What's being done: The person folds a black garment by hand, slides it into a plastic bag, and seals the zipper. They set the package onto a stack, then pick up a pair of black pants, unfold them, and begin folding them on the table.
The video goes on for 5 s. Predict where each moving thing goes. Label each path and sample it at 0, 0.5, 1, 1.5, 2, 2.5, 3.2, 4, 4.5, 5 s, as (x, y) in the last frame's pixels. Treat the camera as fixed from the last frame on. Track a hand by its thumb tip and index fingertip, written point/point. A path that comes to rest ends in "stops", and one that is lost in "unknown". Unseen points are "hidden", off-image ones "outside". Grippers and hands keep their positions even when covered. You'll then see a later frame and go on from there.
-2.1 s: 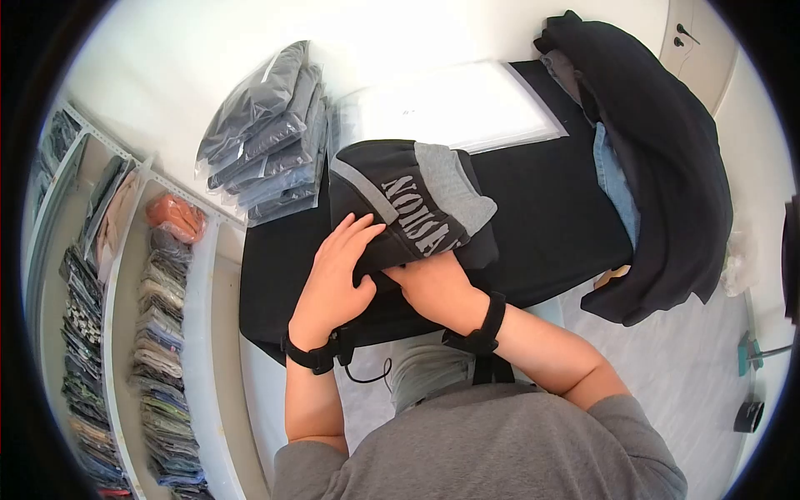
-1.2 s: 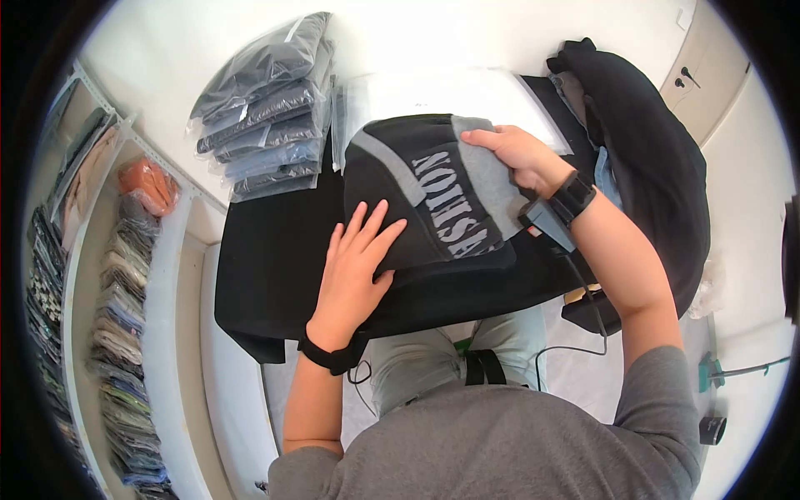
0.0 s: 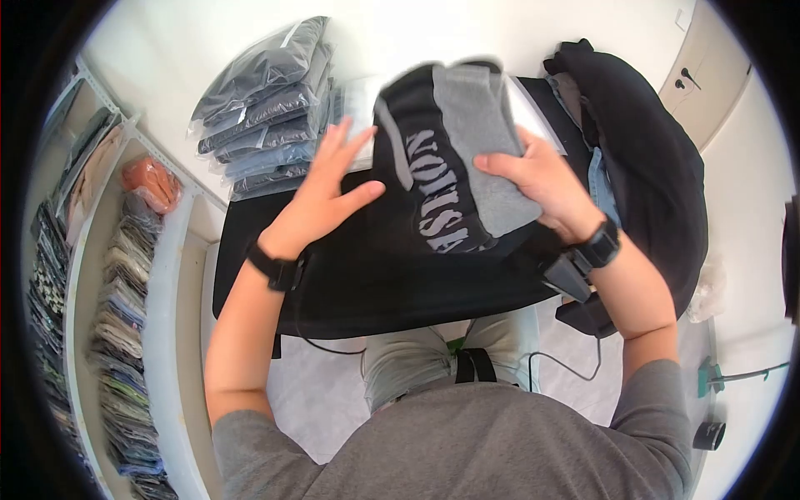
black garment with grey lettering: (450, 162) (470, 216) (480, 216) (485, 210) (483, 209) (486, 214) (548, 235) (672, 251) (520, 182) (487, 209)
clear plastic zipper bag: (445, 112) (445, 112) (445, 112) (445, 112) (445, 112) (445, 112) (455, 113) (488, 177) (399, 211) (404, 196)
left hand: (375, 190)/(372, 131) (349, 228)/(338, 177) (435, 315)/(473, 270) (486, 305)/(522, 262) (403, 192)/(392, 189) (386, 183)/(375, 186) (342, 156)/(345, 149) (492, 279)/(507, 241) (437, 299)/(427, 262) (397, 259)/(398, 249)
right hand: (481, 161)/(472, 142) (553, 249)/(523, 234) (561, 230)/(549, 228) (529, 229)/(529, 218) (532, 212)/(517, 221) (542, 229)/(525, 227) (597, 269)/(581, 259) (713, 314)/(704, 288) (593, 194)/(568, 199) (551, 207)/(533, 212)

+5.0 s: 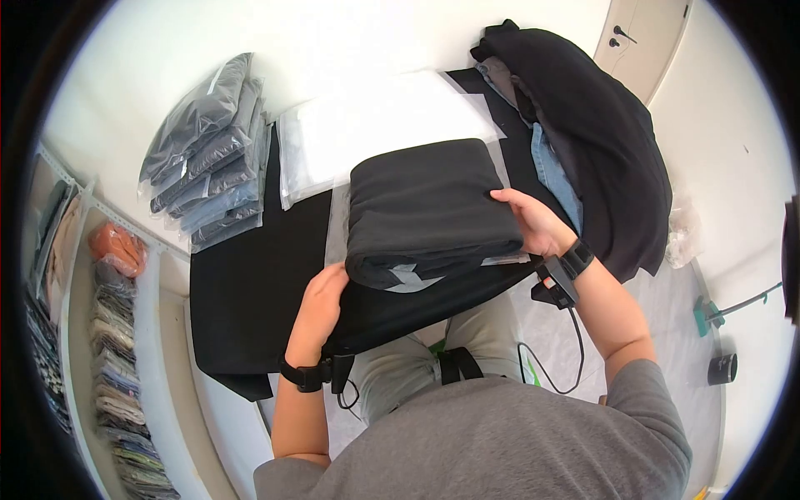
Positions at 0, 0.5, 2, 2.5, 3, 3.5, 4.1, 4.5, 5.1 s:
black garment with grey lettering: (431, 210) (433, 209) (637, 228) (631, 233) (633, 239) (550, 271) (503, 292) (502, 281) (507, 277)
clear plastic zipper bag: (340, 222) (340, 222) (435, 199) (435, 199) (440, 195) (443, 191) (447, 180) (450, 172) (478, 151)
left hand: (352, 279)/(353, 268) (375, 252)/(349, 224) (376, 276)/(376, 275) (391, 281)/(386, 279) (397, 266)/(396, 265) (427, 249)/(461, 217) (415, 224)/(444, 186) (406, 226)/(447, 198) (482, 193)/(522, 182)
right hand: (494, 193)/(479, 202) (514, 217)/(486, 215) (692, 266)/(679, 245) (686, 267)/(672, 246) (687, 274)/(672, 251) (618, 273)/(588, 262) (551, 266)/(524, 271) (533, 246)/(512, 252) (517, 233)/(500, 232)

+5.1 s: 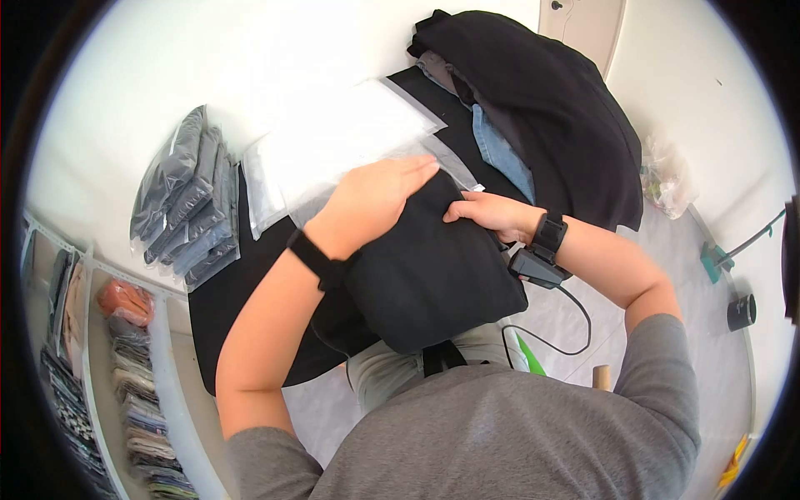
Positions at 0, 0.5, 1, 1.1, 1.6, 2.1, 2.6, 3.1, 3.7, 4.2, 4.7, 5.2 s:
black garment with grey lettering: (431, 260) (418, 266) (404, 237) (401, 236) (398, 245) (411, 209) (380, 202) (368, 168) (357, 164) (375, 167) (370, 159) (371, 230)
clear plastic zipper bag: (369, 152) (367, 187) (358, 188) (359, 183) (365, 196) (361, 194) (364, 193) (362, 175) (363, 175) (383, 177) (379, 173) (383, 257)
left hand: (395, 188)/(431, 167) (322, 274)/(316, 252) (327, 289)/(324, 275) (329, 290)/(325, 278) (334, 291)/(331, 279) (381, 288)/(382, 281) (432, 305)/(425, 271) (420, 301)/(414, 266) (408, 325)/(407, 317) (296, 173)/(308, 212) (318, 186)/(315, 190) (301, 263)/(305, 263)
right hand: (445, 216)/(436, 219) (451, 208)/(434, 221) (453, 198)/(442, 203) (454, 197)/(443, 199) (452, 242)/(442, 240) (443, 197)/(460, 179) (403, 213)/(394, 210) (354, 161)/(346, 170) (370, 248)/(361, 246) (403, 118)/(425, 135) (416, 145)/(414, 145) (448, 218)/(441, 197)

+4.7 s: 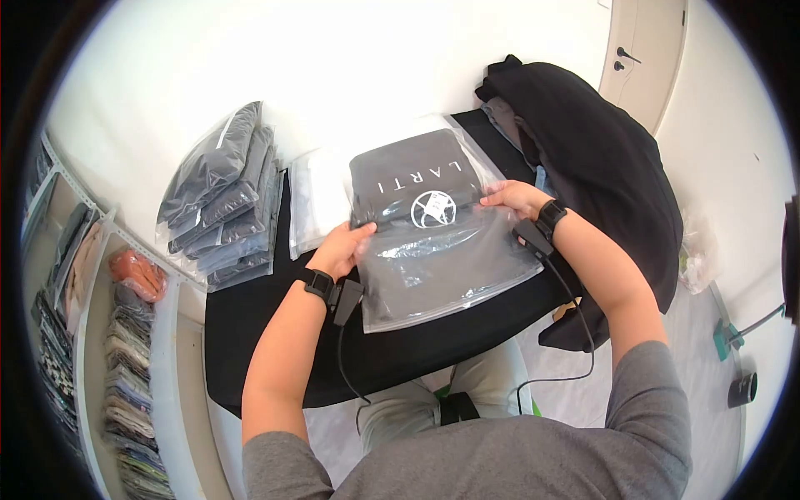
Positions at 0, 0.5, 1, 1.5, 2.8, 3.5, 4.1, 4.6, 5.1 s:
black garment with grey lettering: (431, 206) (426, 287) (426, 290) (417, 294) (406, 304) (412, 302) (411, 296) (425, 294) (431, 292)
clear plastic zipper bag: (438, 222) (432, 317) (430, 319) (421, 302) (407, 305) (413, 304) (412, 299) (424, 297) (433, 294)
left hand: (373, 224)/(368, 226) (348, 309)/(350, 307) (353, 366)/(363, 334) (322, 338)/(332, 350) (317, 344)/(326, 355) (398, 346)/(403, 301) (399, 335)/(408, 291) (398, 334)/(407, 288) unknown
right hand: (479, 202)/(476, 199) (506, 291)/(500, 265) (522, 323)/(506, 304) (521, 303)/(513, 324) (524, 287)/(520, 312) (428, 336)/(420, 294) (443, 320)/(429, 283) (460, 306)/(443, 279) (502, 245)/(501, 259)

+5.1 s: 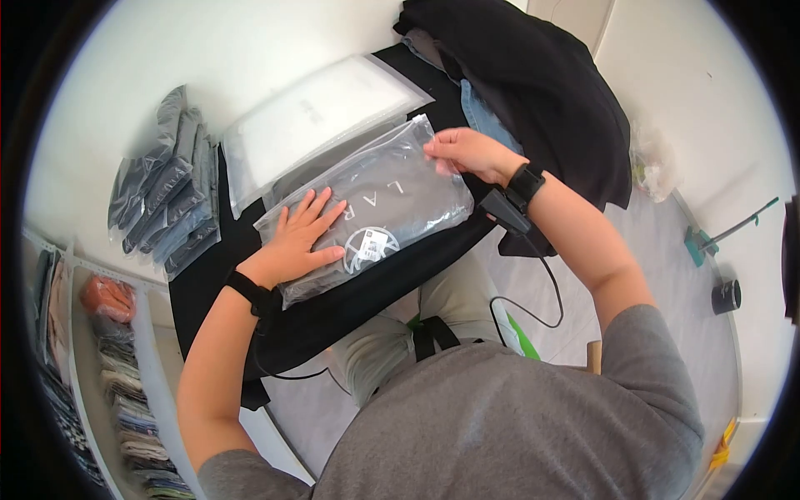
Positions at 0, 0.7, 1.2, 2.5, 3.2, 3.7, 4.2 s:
black garment with grey lettering: (365, 206) (369, 207) (361, 206) (364, 197) (342, 199) (345, 203) (338, 228)
clear plastic zipper bag: (368, 207) (369, 207) (361, 206) (364, 195) (343, 202) (346, 205) (338, 228)
right hand: (425, 145)/(427, 159) (468, 183)/(463, 199) (449, 170)/(436, 158) (409, 107)/(411, 113) (427, 118)/(420, 108) (435, 221)/(411, 178) (438, 218)/(438, 178)

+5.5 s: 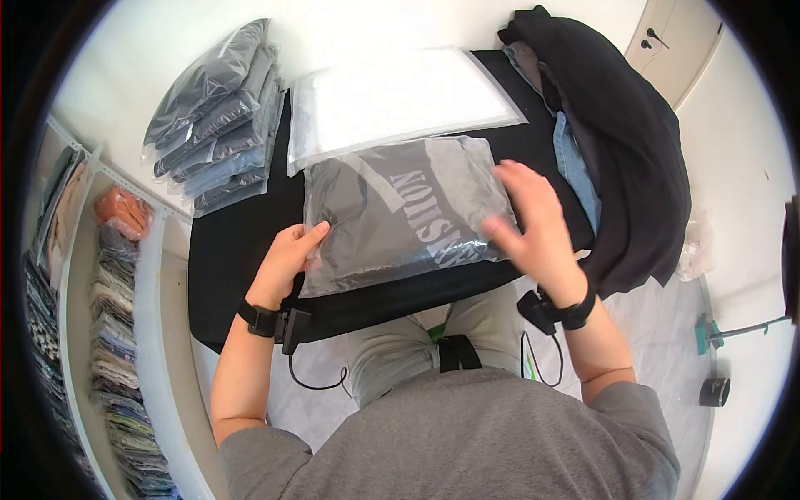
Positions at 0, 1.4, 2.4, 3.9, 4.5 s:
black garment with grey lettering: (406, 212) (333, 140) (190, 56) (196, 61) (196, 61)
clear plastic zipper bag: (406, 212) (337, 143) (190, 56) (196, 61) (196, 61)
black pants: (628, 144) (628, 144) (628, 144) (623, 112) (602, 145)
left hand: (326, 223)/(323, 239) (218, 140)/(252, 131) (179, 58)/(197, 85) (363, 141)/(351, 152) (367, 144)/(356, 154)
right hand: (482, 230)/(490, 182) (513, 237)/(531, 198) (512, 237)/(512, 214) (652, 91)/(653, 86) (666, 137)/(668, 116)

